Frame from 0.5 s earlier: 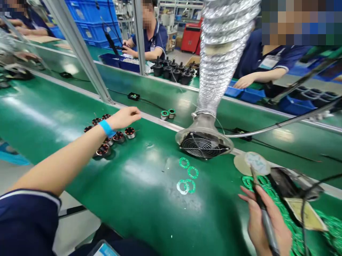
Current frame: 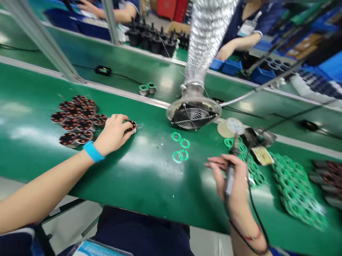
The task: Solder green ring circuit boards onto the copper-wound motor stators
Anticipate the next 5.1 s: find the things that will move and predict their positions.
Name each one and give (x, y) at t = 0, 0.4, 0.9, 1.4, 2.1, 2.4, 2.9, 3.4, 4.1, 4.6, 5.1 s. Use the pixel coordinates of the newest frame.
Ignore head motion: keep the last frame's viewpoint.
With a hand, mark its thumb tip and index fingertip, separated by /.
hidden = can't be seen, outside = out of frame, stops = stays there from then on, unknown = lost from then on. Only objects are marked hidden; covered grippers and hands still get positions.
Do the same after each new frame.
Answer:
soldering iron: (231, 171) (182, 159) (199, 181) (202, 184) (202, 184) (196, 180) (185, 164) (173, 169) (173, 172) (190, 181) (190, 183)
copper-wound motor stator: (131, 128) (151, 155) (161, 161) (161, 158) (160, 158) (160, 157) (161, 162) stops
green ring circuit board: (177, 156) (177, 156) (177, 156) (177, 156) (177, 156) (177, 156) (168, 160) (163, 161) stops
left hand: (133, 130)/(134, 130) (155, 163)/(157, 150) (159, 165)/(167, 158) (163, 163)/(169, 153) (163, 164)/(170, 153) (165, 163)/(168, 152) (162, 169)/(165, 158) (154, 158)/(155, 159) (160, 155)/(159, 158) (156, 154)/(156, 157) (155, 154)/(156, 157)
right hand: (209, 164)/(218, 158) (176, 162)/(174, 151) (186, 171)/(185, 164) (189, 174)/(189, 173) (189, 174)/(189, 170) (185, 171)/(185, 161) (171, 161)/(174, 150) (161, 167)/(163, 152) (165, 167)/(160, 158) (184, 179)/(177, 168) (182, 180)/(174, 169)

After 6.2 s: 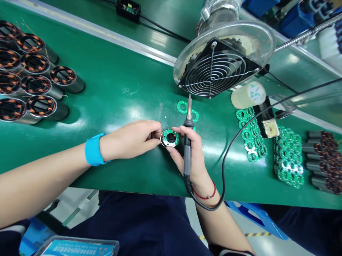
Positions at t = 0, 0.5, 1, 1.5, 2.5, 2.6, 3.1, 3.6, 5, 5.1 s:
soldering iron: (188, 146) (178, 153) (211, 168) (206, 160) (185, 157) (188, 160) (212, 175) (184, 147) (208, 154) (211, 153)
copper-wound motor stator: (167, 139) (164, 141) (165, 141) (166, 140) (166, 141) (167, 141) (168, 141) (168, 140) (173, 132) (173, 140)
left hand: (159, 139)/(156, 141) (164, 134)/(162, 137) (158, 133)/(158, 136) (158, 132)/(158, 135) (164, 135)/(161, 139) (162, 134)/(160, 138) (159, 133)/(159, 136) (160, 132)/(160, 131) (172, 143)/(174, 121) (175, 144)/(175, 128)
right hand: (168, 146)/(177, 127) (167, 149)/(164, 135) (199, 164)/(190, 148) (192, 156)/(193, 138) (171, 149)/(167, 138) (175, 151)/(173, 138) (198, 171)/(186, 155) (166, 149)/(173, 128) (184, 144)/(197, 127) (178, 151)/(201, 128)

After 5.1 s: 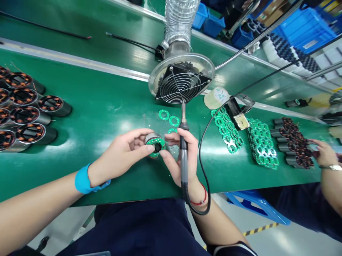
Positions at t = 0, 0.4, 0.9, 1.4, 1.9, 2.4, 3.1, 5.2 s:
soldering iron: (184, 149) (173, 152) (180, 152) (187, 147) (170, 153) (174, 147) (169, 155) (248, 119)
copper-wound motor stator: (154, 144) (155, 149) (155, 144) (154, 149) (149, 146) (149, 156) (152, 162) (107, 47)
green ring circuit board: (156, 146) (156, 147) (158, 153) (155, 149) (152, 150) (150, 156) (153, 160) (104, 37)
left hand: (156, 147)/(156, 135) (160, 148)/(161, 149) (146, 148)/(158, 136) (156, 148)/(156, 144) (148, 146)/(155, 136) (152, 152)/(157, 143) (158, 158)/(155, 158) (52, 120)/(53, 111)
right hand: (160, 153)/(173, 131) (150, 160)/(164, 135) (166, 146)/(166, 138) (165, 148)/(173, 131) (161, 148)/(157, 140) (152, 155)/(159, 131) (149, 173)/(152, 156) (238, 122)/(242, 110)

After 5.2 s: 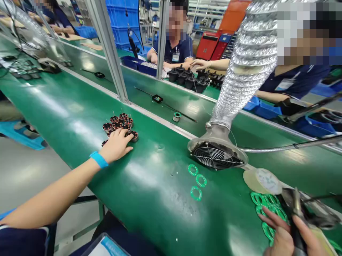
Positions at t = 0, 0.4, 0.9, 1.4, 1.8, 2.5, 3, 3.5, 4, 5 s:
soldering iron: (297, 231) (215, 207) (206, 199) (231, 247) (227, 244) (219, 253) (218, 254) (201, 219) (197, 214) (189, 205)
copper-wound motor stator: (133, 136) (163, 169) (179, 185) (183, 194) (184, 193) (183, 194) (183, 194) (181, 195) (183, 198) (178, 195)
green ring circuit board: (196, 193) (196, 193) (196, 193) (196, 193) (196, 193) (196, 193) (196, 193) (196, 193) (191, 193) (179, 194)
left hand: (130, 143)/(133, 138) (158, 172)/(160, 166) (174, 189)/(182, 180) (179, 198)/(185, 187) (181, 200)/(185, 188) (180, 201)/(185, 190) (180, 201)/(185, 190) (182, 206)/(186, 191) (184, 216)/(189, 194) (178, 188)/(176, 191)
right hand: (279, 225)/(290, 214) (201, 201)/(210, 191) (195, 191)/(202, 183) (216, 223)/(215, 223) (213, 221)/(212, 223) (205, 228)/(204, 230) (204, 228)/(204, 227) (191, 213)/(193, 200) unknown

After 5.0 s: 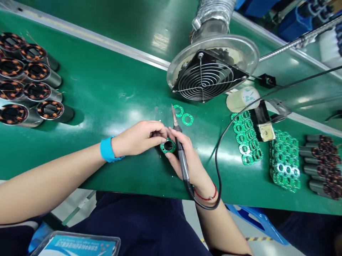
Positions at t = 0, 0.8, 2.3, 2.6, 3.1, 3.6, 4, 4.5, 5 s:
soldering iron: (181, 151) (208, 171) (180, 159) (194, 166) (211, 172) (209, 173) (180, 149) (181, 152) (180, 159)
left hand: (164, 138)/(163, 142) (161, 136)/(161, 139) (166, 138)/(164, 139) (160, 136)/(159, 138) (157, 135)/(157, 138) (158, 135)/(156, 138) (155, 134)/(158, 134) (164, 135)/(163, 135) (162, 138)/(160, 140)
right hand: (166, 152)/(169, 130) (201, 168)/(190, 157) (168, 150)/(167, 139) (179, 154)/(179, 141) (198, 165)/(188, 154) (194, 163)/(192, 150) (166, 149)/(168, 132) (164, 149)/(169, 132) (169, 152)/(164, 140)

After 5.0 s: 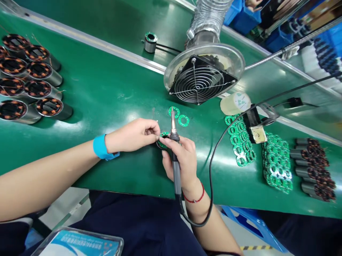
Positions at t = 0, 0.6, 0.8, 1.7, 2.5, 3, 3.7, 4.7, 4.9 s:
soldering iron: (175, 156) (201, 170) (202, 170) (194, 154) (199, 153) (191, 154) (203, 156) (185, 153) (197, 153)
copper-wound motor stator: (164, 141) (164, 141) (164, 141) (161, 144) (169, 139) (170, 150) (170, 142) (162, 144) (163, 150)
green ring circuit board: (165, 140) (165, 139) (166, 140) (163, 142) (169, 144) (170, 149) (171, 152) (163, 149) (165, 155)
left hand: (158, 137)/(156, 139) (155, 134)/(154, 138) (155, 134)/(154, 138) (170, 146)/(167, 150) (172, 147)/(170, 131) (177, 151)/(178, 151) (160, 144)/(179, 130) (159, 145)/(163, 137) (166, 152)/(166, 145)
right hand: (165, 150)/(159, 138) (190, 163)/(181, 152) (189, 164)/(181, 151) (171, 149)/(187, 134) (175, 150)/(192, 130) (160, 159)/(186, 142) (182, 147)/(188, 134) (174, 147)/(176, 136) (175, 149)/(182, 132)

